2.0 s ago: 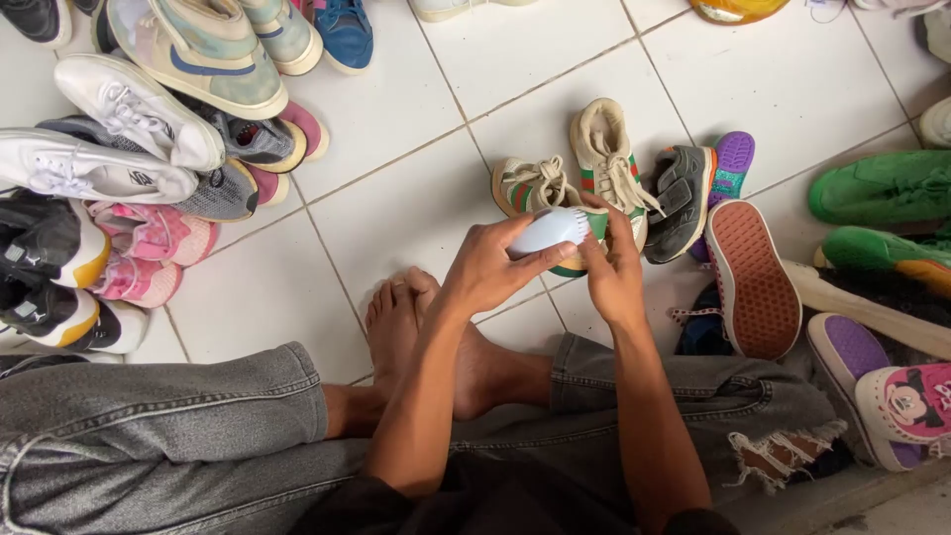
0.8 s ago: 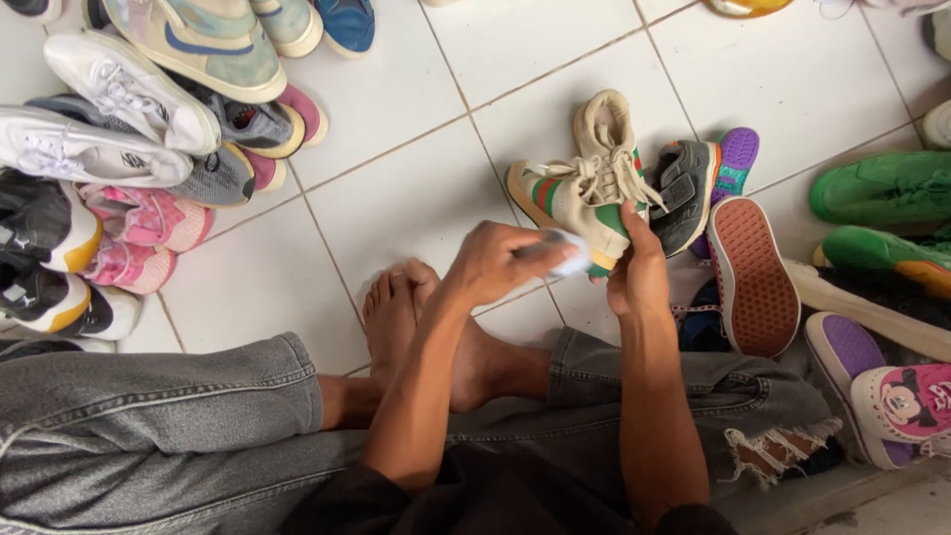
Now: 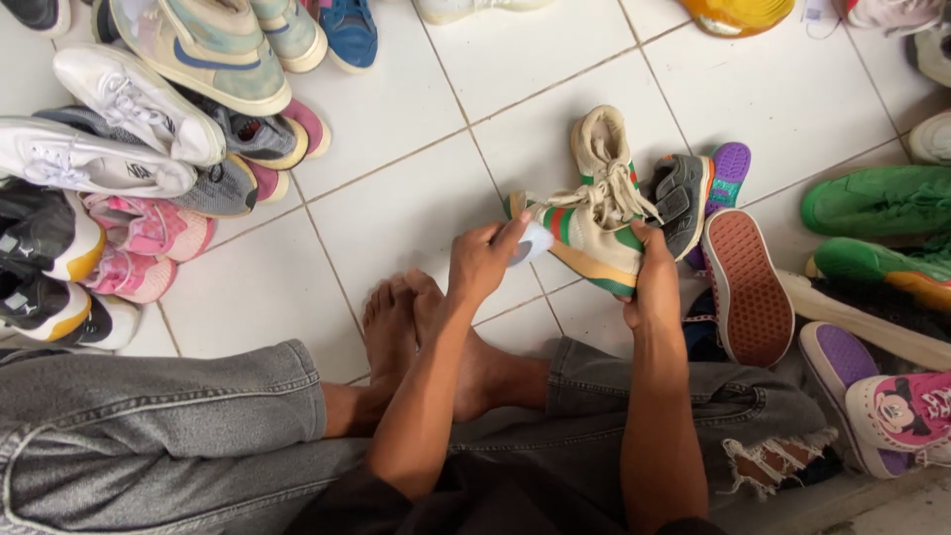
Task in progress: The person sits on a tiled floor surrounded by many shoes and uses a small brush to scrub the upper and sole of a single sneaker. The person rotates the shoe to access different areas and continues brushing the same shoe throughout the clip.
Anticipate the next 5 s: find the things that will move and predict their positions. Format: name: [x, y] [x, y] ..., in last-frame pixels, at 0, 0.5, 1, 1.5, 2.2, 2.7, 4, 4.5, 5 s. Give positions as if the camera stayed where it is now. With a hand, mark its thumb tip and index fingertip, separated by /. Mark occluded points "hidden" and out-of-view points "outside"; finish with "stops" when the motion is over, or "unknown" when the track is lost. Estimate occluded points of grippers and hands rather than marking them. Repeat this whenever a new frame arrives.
pale blue scrub brush: [530, 241] [522, 226] [543, 228] [510, 224] [512, 224] [503, 211] [546, 255] [556, 257] [530, 250]
cream sneaker with green and red stripes: [587, 238] [592, 230] [593, 236] [592, 239] [596, 236] [590, 234] [571, 230] [571, 221] [576, 233]
left hand: [530, 219]/[519, 255] [543, 220]/[524, 231] [571, 227]/[547, 234] [535, 219]/[510, 236] [533, 216]/[512, 228] [514, 199]/[491, 214] [569, 256]/[532, 273] [583, 269]/[547, 267] [549, 247]/[526, 260]
right hand: [637, 220]/[618, 231] [651, 220]/[630, 230] [651, 220]/[632, 227] [646, 221]/[630, 230] [659, 217]/[650, 224] [648, 215]/[638, 224] [632, 220]/[611, 223] [634, 222]/[609, 208] [632, 231]/[612, 216]

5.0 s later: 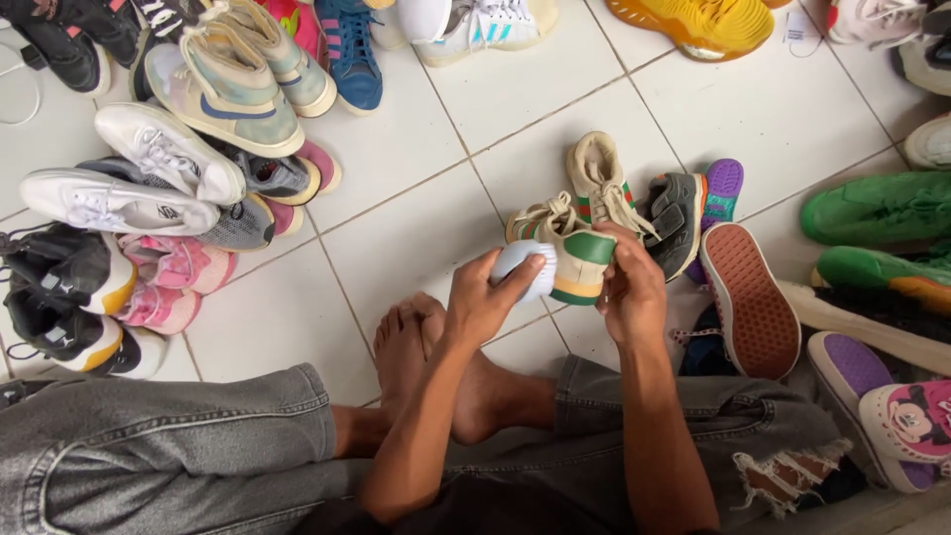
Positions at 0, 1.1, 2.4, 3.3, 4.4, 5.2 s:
pale blue scrub brush: [525, 267] [532, 260] [546, 262] [544, 263] [557, 271] [592, 291]
cream sneaker with green and red stripes: [569, 250] [640, 218] [670, 224] [638, 245] [599, 237] [595, 232]
left hand: [541, 264]/[522, 278] [538, 254]/[524, 276] [575, 273]/[547, 300] [570, 262]/[545, 291] [582, 279]/[561, 282] [625, 297]/[593, 303]
right hand: [622, 246]/[602, 233] [614, 261]/[612, 207] [598, 253]/[631, 221] [582, 305]/[591, 250] [681, 248]/[611, 205] [671, 244]/[607, 206]

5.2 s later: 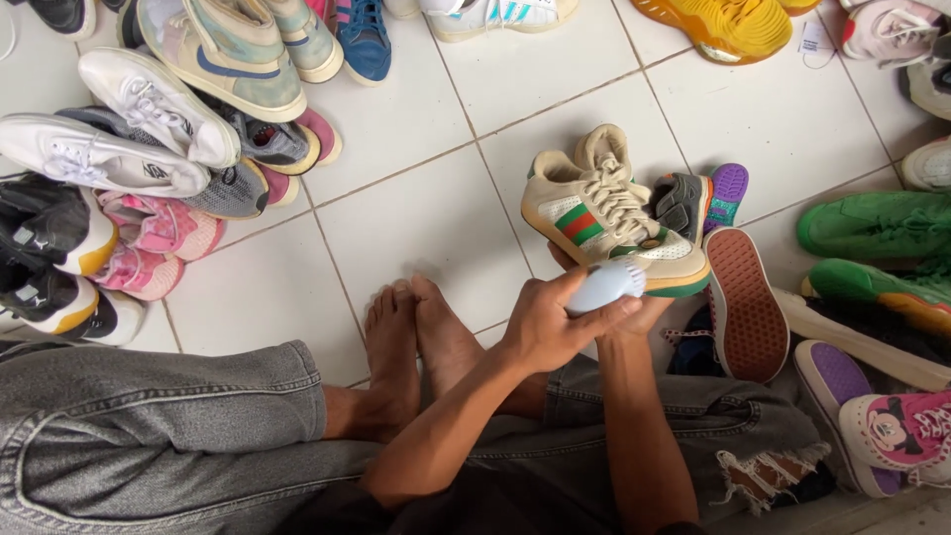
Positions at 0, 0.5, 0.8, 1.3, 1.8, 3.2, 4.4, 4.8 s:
pale blue scrub brush: [606, 285] [595, 275] [615, 299] [569, 267] [568, 274] [593, 292] [574, 274] [587, 286]
cream sneaker with green and red stripes: [609, 226] [616, 225] [617, 225] [617, 226] [640, 221] [661, 203] [682, 205] [689, 211]
left hand: [642, 293]/[604, 297] [634, 288]/[602, 300] [643, 309]/[616, 314] [584, 270]/[563, 287] [581, 292]/[553, 298] [620, 310]/[593, 317] [597, 274]/[577, 299] [619, 297]/[585, 300]
right hand: [687, 244]/[622, 200] [680, 241]/[619, 201] [677, 239]/[617, 199] [672, 236]/[616, 199] [682, 237]/[628, 204] [666, 242]/[667, 204] [638, 246]/[659, 204] [634, 236]/[670, 209]

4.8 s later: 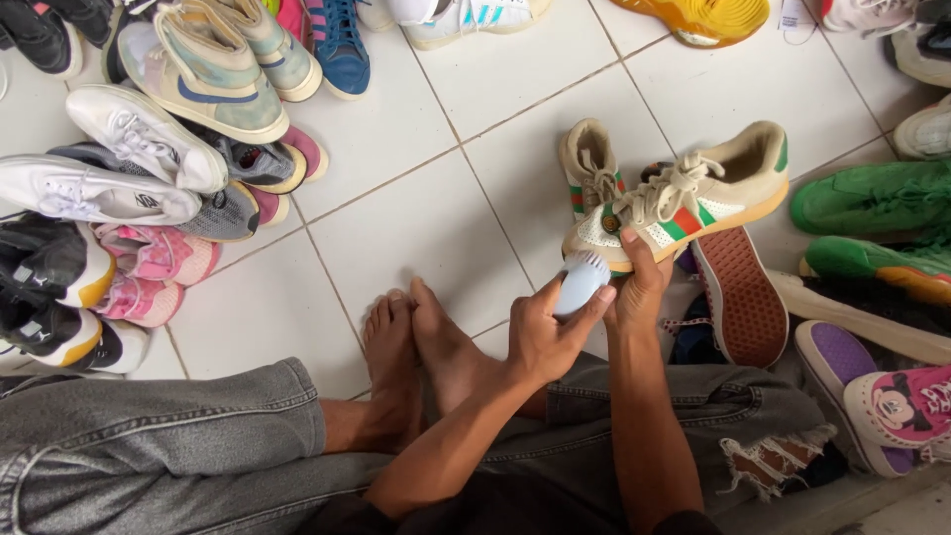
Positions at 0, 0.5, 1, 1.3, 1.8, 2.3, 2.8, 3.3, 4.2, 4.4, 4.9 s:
pale blue scrub brush: [581, 282] [535, 251] [569, 276] [569, 272] [564, 269] [549, 259] [599, 286] [534, 244] [541, 255] [525, 244] [542, 256]
cream sneaker with green and red stripes: [679, 199] [654, 218] [624, 231] [617, 225] [599, 220] [603, 217] [593, 225] [640, 229] [642, 252] [630, 252] [627, 268]
left hand: [613, 291]/[581, 296] [565, 253]/[543, 278] [605, 272]/[579, 283] [609, 267]/[582, 282] [602, 266]/[572, 296] [578, 262]/[558, 289] [629, 302]/[594, 307] [560, 251]/[539, 263] [567, 260]/[541, 278] [557, 245]/[529, 264] [556, 250]/[536, 266]
right hand: [626, 228]/[660, 199] [645, 233]/[647, 181] [620, 246]/[605, 216] [609, 253]/[593, 219] [661, 274]/[626, 204] [650, 276]/[626, 198] [638, 277]/[627, 225] [724, 275]/[700, 180] [736, 264]/[672, 190] [717, 249]/[654, 183] [694, 259]/[634, 204]

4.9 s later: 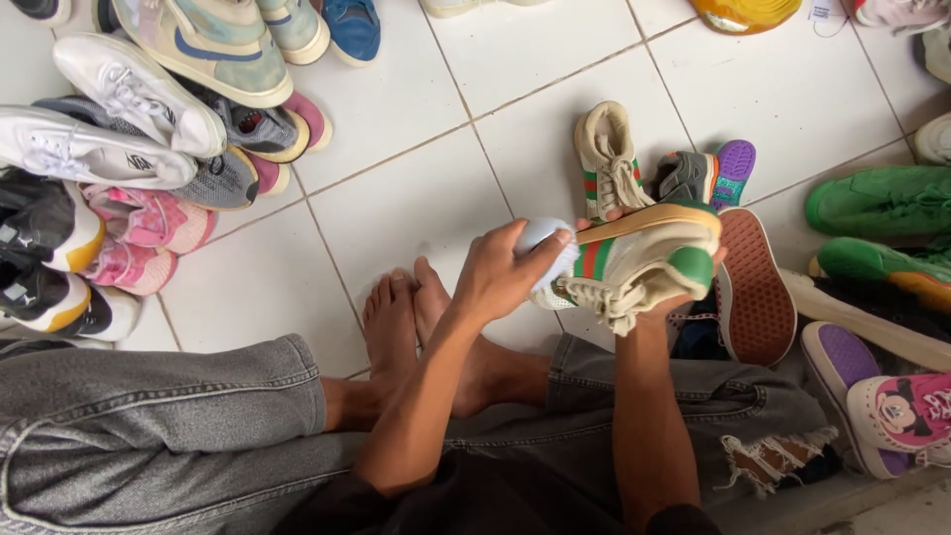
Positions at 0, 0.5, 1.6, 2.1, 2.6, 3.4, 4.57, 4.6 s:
pale blue scrub brush: [547, 247] [588, 274] [549, 287] [560, 267] [577, 246] [567, 258] [560, 252] [554, 255]
cream sneaker with green and red stripes: [632, 263] [635, 267] [602, 289] [618, 255] [601, 227] [610, 214] [620, 218] [618, 218]
left hand: [562, 241]/[539, 257] [616, 269]/[602, 277] [563, 284]/[538, 294] [582, 277]/[538, 287] [593, 255]/[571, 273] [572, 272]/[562, 275] [564, 258]/[551, 274] [565, 261]/[549, 278]
right hand: [701, 258]/[643, 198] [672, 258]/[616, 209] [633, 277]/[573, 249] [656, 269]/[607, 204] [633, 258]/[629, 202] [664, 229]/[669, 194] [685, 220]/[673, 197] [685, 220]/[673, 197]

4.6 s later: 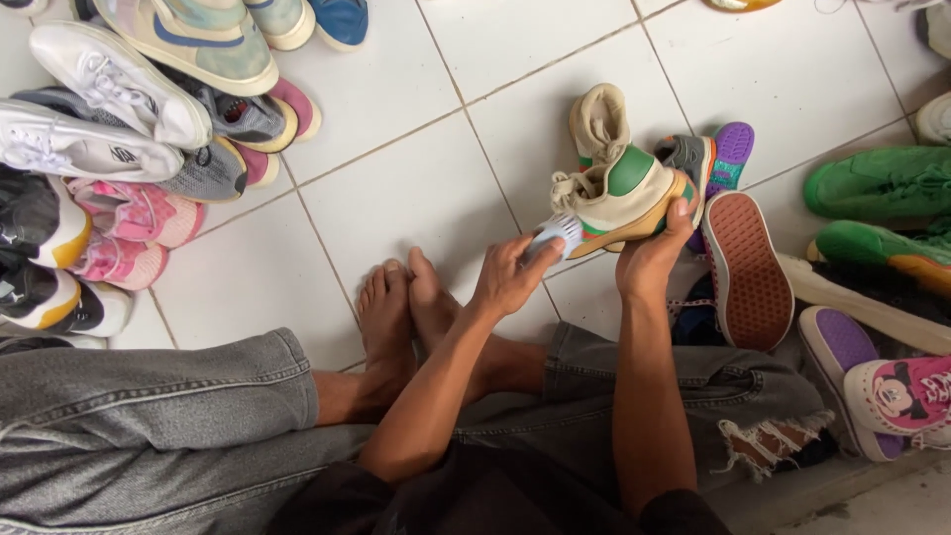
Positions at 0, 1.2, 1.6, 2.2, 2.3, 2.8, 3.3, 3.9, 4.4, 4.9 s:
pale blue scrub brush: [554, 238] [567, 246] [550, 246] [550, 248] [549, 247] [555, 256] [574, 240] [559, 249] [545, 243] [552, 248]
cream sneaker with green and red stripes: [620, 199] [609, 196] [606, 199] [617, 208] [618, 211] [630, 211] [622, 231] [613, 253] [610, 259] [617, 246]
left hand: [565, 244]/[550, 261] [584, 250]/[564, 261] [564, 246]/[545, 267] [555, 244]/[540, 270] [558, 246]/[543, 270] [562, 258]/[531, 285] [586, 244]/[575, 260] [572, 252]/[552, 276] [559, 236]/[536, 262] [564, 245]/[548, 263]
right hand: [687, 199]/[675, 176] [648, 206]/[661, 179] [655, 208]/[661, 176] [681, 215]/[684, 171] [681, 216]/[683, 174] [694, 216]/[672, 165] [680, 234]/[637, 178] [674, 227]/[640, 209] [670, 236]/[634, 216] [693, 222]/[660, 206]

